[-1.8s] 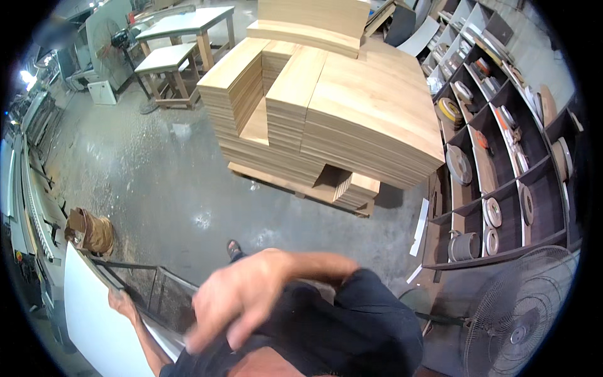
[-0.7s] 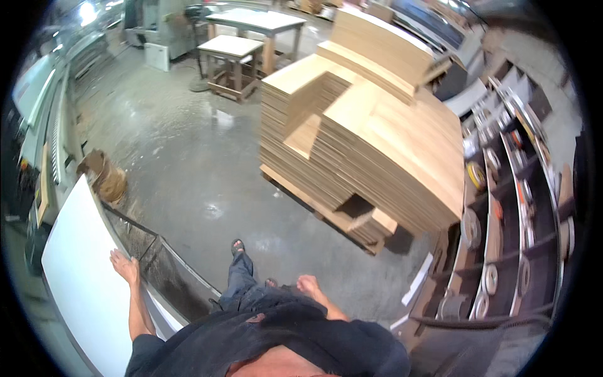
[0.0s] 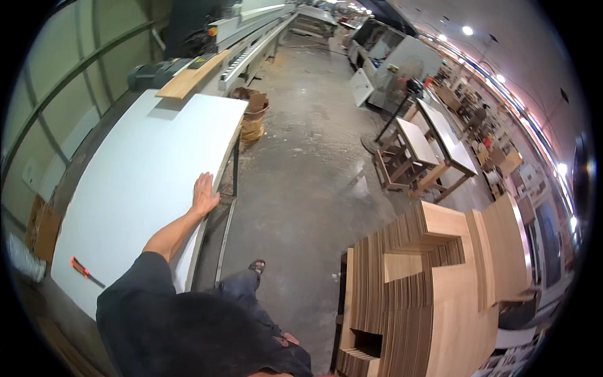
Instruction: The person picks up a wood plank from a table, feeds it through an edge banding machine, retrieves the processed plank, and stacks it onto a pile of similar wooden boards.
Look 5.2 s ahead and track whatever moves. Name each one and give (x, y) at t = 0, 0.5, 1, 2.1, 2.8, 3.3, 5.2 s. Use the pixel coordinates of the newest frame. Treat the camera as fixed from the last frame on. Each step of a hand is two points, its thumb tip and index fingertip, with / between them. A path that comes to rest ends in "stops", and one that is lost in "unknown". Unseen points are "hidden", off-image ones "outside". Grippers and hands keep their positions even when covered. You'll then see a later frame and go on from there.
light wood plank: (194, 75) (194, 75) (196, 64) (186, 99) (185, 121) (196, 124) (206, 116)
left hand: (215, 195)/(210, 175) (137, 122)/(138, 134) (150, 115)/(153, 117) (168, 186)/(162, 191) (137, 226)/(135, 238) (140, 202)/(131, 199) (266, 13)/outside
right hand: (283, 335)/(280, 337) (297, 314)/(293, 315) (306, 223)/(305, 228) (171, 133)/(159, 123) (211, 112)/(215, 106) (222, 115)/(225, 108) (227, 115)/(229, 111)

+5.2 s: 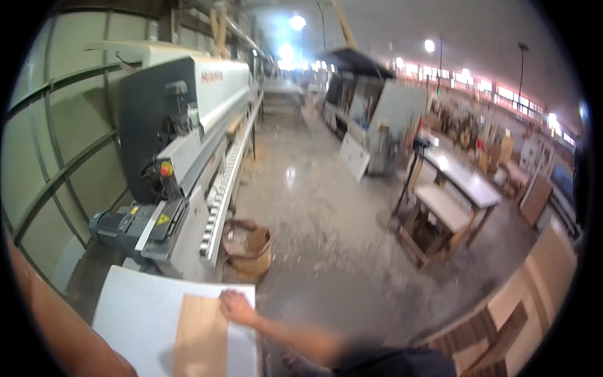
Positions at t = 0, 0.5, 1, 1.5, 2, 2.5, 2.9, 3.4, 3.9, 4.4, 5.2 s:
light wood plank: (233, 127) (233, 127) (233, 127) (233, 127) (233, 127) (233, 127) (233, 127) (233, 127) (233, 127) (233, 127) (154, 202)
right hand: (222, 306)/(221, 297) (226, 307)/(225, 297) (221, 308)/(220, 299) (221, 307)/(220, 299) (220, 309)/(219, 299) (212, 310)/(213, 302) (216, 309)/(217, 300) (220, 306)/(221, 297) (220, 309)/(219, 300) (213, 308)/(205, 291) (183, 229)/(183, 218)

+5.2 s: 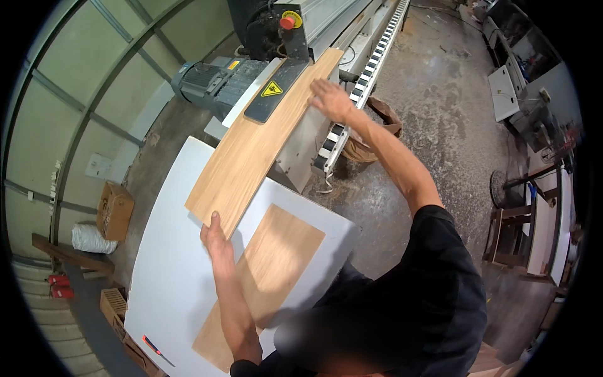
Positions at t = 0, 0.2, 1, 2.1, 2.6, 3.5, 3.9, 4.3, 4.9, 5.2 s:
light wood plank: (256, 143) (244, 151) (234, 308) (253, 305) (241, 286) (248, 282) (247, 284) (257, 275) stops
light wood plank: hidden hidden hidden (409, 20) (409, 20) (409, 20) (409, 20) (409, 20) (289, 111) (276, 127)
left hand: (215, 213)/(214, 210) (206, 234)/(202, 229) (203, 358)/(207, 356) (220, 358)/(214, 353) (220, 350)/(208, 346) (209, 343)/(212, 346) (207, 348)/(213, 352) (204, 348)/(202, 351) (205, 299)/(193, 295) (217, 247)/(206, 244)
right hand: (307, 102)/(310, 85) (320, 79)/(326, 67) (315, 212)/(322, 205) (314, 236)/(310, 219) (306, 224)/(301, 200) (315, 220)/(313, 209) (313, 222)/(312, 211) (312, 204)/(310, 189) (306, 117)/(306, 98) (318, 89)/(321, 74)

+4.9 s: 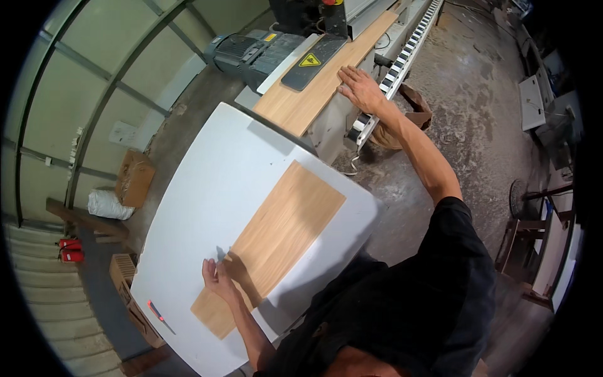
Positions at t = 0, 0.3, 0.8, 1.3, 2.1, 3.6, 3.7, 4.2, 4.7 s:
light wood plank: (325, 80) (309, 97) (295, 101) (265, 173) (254, 269) (244, 273) (247, 269) (256, 260) (257, 258)
left hand: (218, 264)/(206, 260) (238, 209)/(227, 207) (233, 190)/(230, 189) (209, 270)/(213, 273) (240, 328)/(215, 321) (215, 322)/(214, 320) (209, 312)/(213, 317) stops
right hand: (340, 90)/(341, 73) (353, 65)/(357, 52) (367, 44)/(372, 38) (341, 81)/(350, 84) (343, 198)/(348, 174) (342, 191)/(341, 172) (337, 187)/(336, 171) (335, 188)/(333, 177) (334, 190)/(332, 179)

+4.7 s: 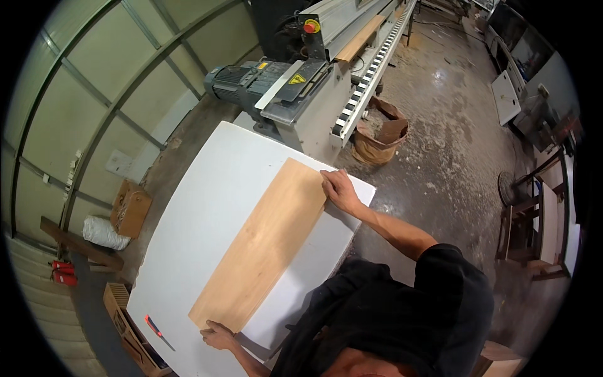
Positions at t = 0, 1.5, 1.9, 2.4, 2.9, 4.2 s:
light wood plank: (261, 245) (281, 221) (281, 221) (281, 221) (281, 221) hidden
light wood plank: (360, 38) (309, 94) (290, 118) (273, 120) (252, 200) (281, 255)
left hand: (207, 320)/(211, 331) (231, 227)/(217, 228) (242, 188)/(235, 194) (226, 207)/(224, 210) (199, 306)/(202, 307) (215, 319)/(209, 317)
right hand: (327, 183)/(324, 174) (333, 82)/(337, 72) (343, 68)/(345, 61) (331, 70)/(335, 71) (311, 133)/(321, 128) (340, 197)/(356, 195)

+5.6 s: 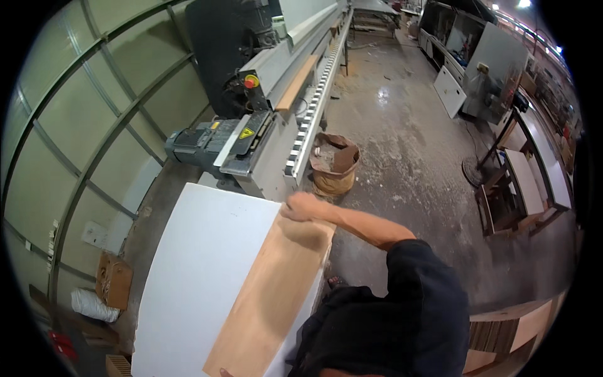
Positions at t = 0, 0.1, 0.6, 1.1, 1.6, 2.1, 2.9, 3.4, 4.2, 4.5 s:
light wood plank: (269, 292) (269, 293) (269, 293) (275, 282) (290, 269) (290, 269) (290, 269) hidden hidden hidden
light wood plank: (297, 82) (297, 82) (297, 82) (297, 82) (275, 92) (237, 117) (256, 178) (272, 362) (266, 352) (249, 348)
stack of light wood planks: hidden hidden hidden hidden hidden hidden hidden (298, 297) (269, 322) (257, 328)
left hand: (225, 372)/(222, 376) (223, 369)/(223, 374) (223, 370)/outside (200, 357)/(197, 359) (222, 208)/(228, 212) (212, 244)/(212, 246) (209, 364)/(204, 362) (216, 363)/(205, 360) outside outside
right hand: (283, 211)/(294, 209) (292, 215)/(298, 209) (291, 218)/(301, 214) (290, 216)/(298, 213) (249, 193)/(246, 177) (269, 135)/(271, 124) (295, 188)/(308, 185) (315, 224)/(325, 212) (329, 244)/(324, 230) (312, 250)/(297, 222)

